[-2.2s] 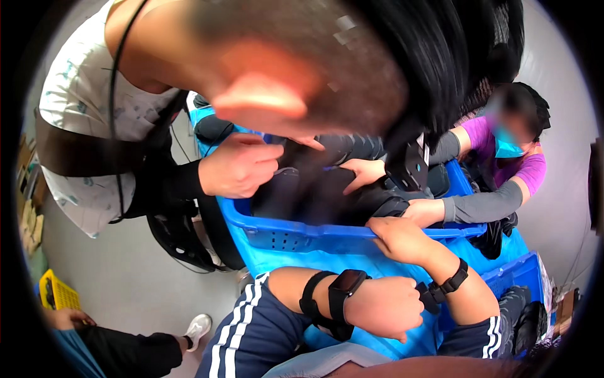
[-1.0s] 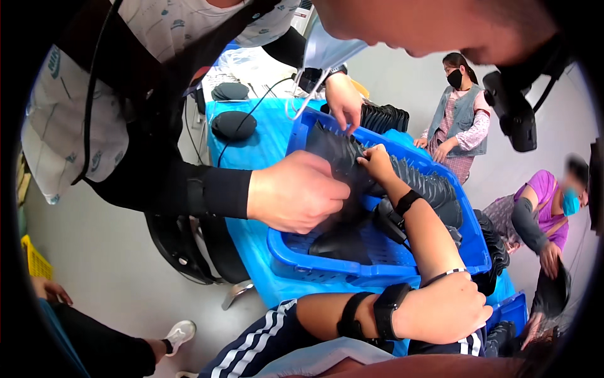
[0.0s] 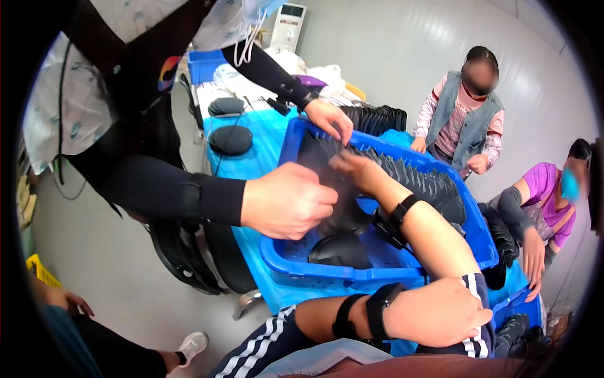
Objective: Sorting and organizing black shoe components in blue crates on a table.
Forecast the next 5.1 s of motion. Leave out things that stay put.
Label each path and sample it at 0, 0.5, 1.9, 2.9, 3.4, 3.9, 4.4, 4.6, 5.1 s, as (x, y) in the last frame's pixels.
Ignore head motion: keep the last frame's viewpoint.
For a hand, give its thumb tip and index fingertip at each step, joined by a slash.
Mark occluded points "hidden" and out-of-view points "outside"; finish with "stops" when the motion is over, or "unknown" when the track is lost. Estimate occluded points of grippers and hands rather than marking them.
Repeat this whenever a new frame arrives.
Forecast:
curved black shoe piece: (338, 251) (338, 251) (349, 263) (547, 254) (535, 291) (532, 276) (524, 312) (513, 299) (520, 252)
left hand: (470, 330)/(466, 315) (447, 354)/(464, 342) (467, 359)/(483, 352) (462, 352)/(485, 349) (492, 301)/(499, 249) (485, 266)/(491, 243) (481, 287)/(491, 263) (476, 273)/(474, 258) (474, 270)/(473, 253)
right hand: (359, 153)/(364, 145) (363, 188)/(359, 175) (355, 273)/(323, 241) (522, 269)/(530, 279) (514, 301)/(525, 307) (504, 332)/(543, 283) (520, 283)/(507, 269) (515, 278)/(514, 262) (528, 235)/(536, 226)

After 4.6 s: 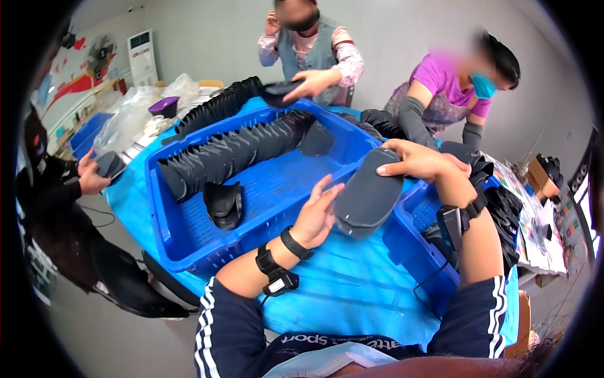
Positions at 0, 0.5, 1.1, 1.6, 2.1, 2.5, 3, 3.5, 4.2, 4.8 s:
curved black shoe piece: (368, 192) (380, 143) (411, 141) (415, 148) (399, 135) (371, 188) (377, 216) (388, 228) (394, 189) (405, 192)
curved black shoe piece: hidden hidden hidden hidden hidden hidden (368, 186) (335, 186) (340, 209) (348, 223)
left hand: (332, 186)/(333, 173) (328, 185)/(328, 170) (357, 263)/(358, 256) (355, 264)/(355, 256) (353, 263)/(355, 254) (338, 207)/(343, 183) (350, 233)/(365, 197) (312, 170)/(324, 164) (324, 181)/(340, 179) (337, 195)/(347, 199)
right hand: (379, 169)/(377, 155) (387, 123)/(398, 109) (420, 121)/(433, 111) (427, 129)/(435, 121) (408, 129)/(412, 117) (401, 217)/(398, 216) (397, 233)/(397, 236) (413, 244)/(404, 244) (416, 147)/(399, 144) (433, 152)/(418, 146)

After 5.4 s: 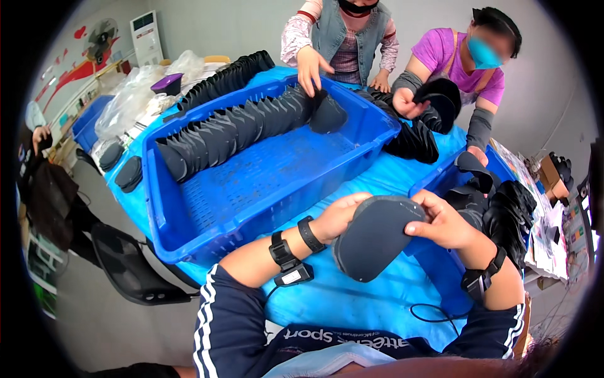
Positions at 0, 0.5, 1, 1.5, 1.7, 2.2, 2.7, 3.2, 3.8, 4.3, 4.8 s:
curved black shoe piece: (376, 236) (348, 87) (392, 168) (412, 313) (410, 298) (434, 311) (418, 295) (409, 267) (383, 264) (316, 115) (320, 122)
left hand: (369, 196)/(383, 200) (364, 189)/(380, 203) (363, 228)/(367, 223) (406, 287)/(420, 262) (426, 350)/(460, 312) (433, 330)/(457, 300) (423, 317)/(413, 254) (397, 254)/(392, 219) (357, 256)/(364, 233) (297, 114)/(304, 108) (323, 98)/(330, 72)
right hand: (408, 221)/(407, 208) (357, 67)/(365, 67) (416, 163)/(429, 163) (429, 331)/(440, 321) (427, 324)/(441, 314) (426, 325)/(448, 311) (417, 318)/(432, 291) (421, 275)/(411, 261) (397, 283)/(389, 255) (388, 295)/(383, 273) (383, 298)/(377, 277)

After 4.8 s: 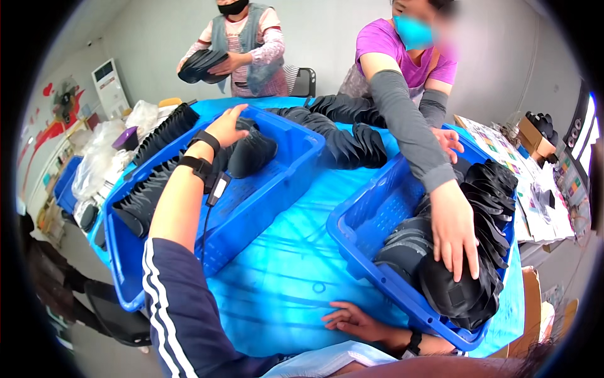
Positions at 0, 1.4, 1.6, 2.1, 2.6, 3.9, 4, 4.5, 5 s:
left hand: (245, 131)/(246, 102) (164, 188)/(161, 179) (178, 191)/(175, 172) (184, 199)/(194, 196) (199, 202)/(208, 196) (171, 181)/(178, 160) (175, 187)/(184, 168) (189, 174)/(212, 173) (158, 148)/(174, 152)
right hand: (339, 324)/(331, 303) (338, 318)/(330, 299) (344, 317)/(336, 297) (359, 322)/(352, 304) (358, 322)/(351, 301) (357, 320)/(350, 296) (360, 318)/(352, 295) (366, 353)/outside (257, 169)/(189, 152)

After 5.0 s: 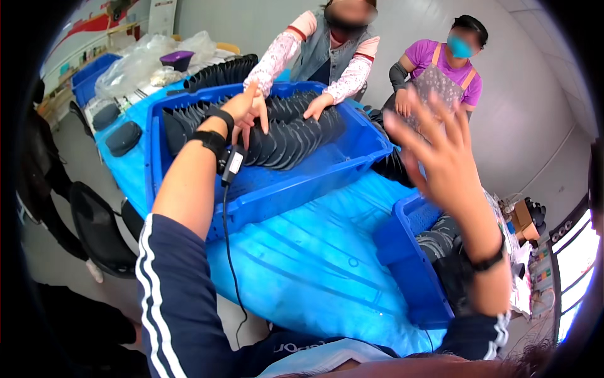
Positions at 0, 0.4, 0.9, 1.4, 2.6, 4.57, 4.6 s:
large blue plastic crate: (262, 159) (262, 159) (262, 159) (262, 159) (266, 187) (246, 200) (246, 200)
curved black shoe piece: hidden hidden hidden (316, 122) (316, 122) (311, 167) (310, 167)
left hand: (251, 79)/(251, 91) (233, 116)/(227, 105) (242, 124)/(239, 86) (240, 147)/(234, 131) (192, 243)/(188, 229) (302, 175)/(310, 141) (301, 174)/(307, 143)
right hand: (418, 146)/(398, 112) (330, 120)/(321, 100) (323, 107)/(339, 90) (295, 141)/(305, 131) (286, 221)/(290, 211) (319, 171)/(326, 144) (319, 170)/(326, 142)

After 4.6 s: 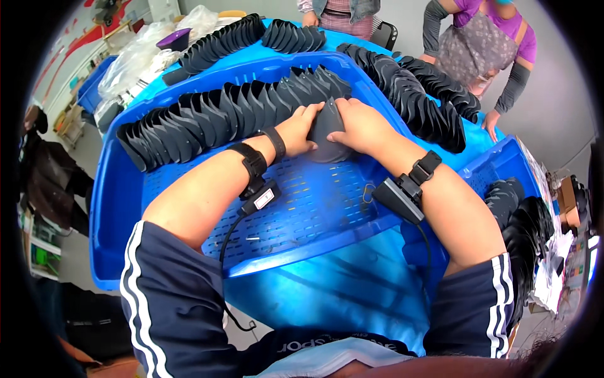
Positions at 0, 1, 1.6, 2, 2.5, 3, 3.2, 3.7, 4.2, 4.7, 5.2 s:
large blue plastic crate: (260, 175) (260, 175) (260, 175) (260, 175) (272, 163) (272, 164) (267, 155) (262, 152) (264, 156) (266, 150) (266, 150)
left hand: (316, 143)/(323, 104) (267, 105)/(290, 87) (151, 118)/(160, 114) (126, 145)/(128, 146) (324, 39)/(293, 97) (302, 95)/(303, 60) (255, 73)/(241, 45) (255, 25)/(266, 18) (289, 41)/(271, 0) (286, 52)/(279, 6) (269, 38)/(256, 1)
right hand: (335, 138)/(344, 101) (349, 139)/(325, 111) (354, 137)/(326, 108) (342, 124)/(321, 91) (364, 71)/(361, 76) (371, 104)/(376, 101) (366, 105)/(377, 97) (367, 100)/(376, 88) (373, 87)/(389, 70) (370, 89)/(384, 65) (489, 155)/(489, 157)

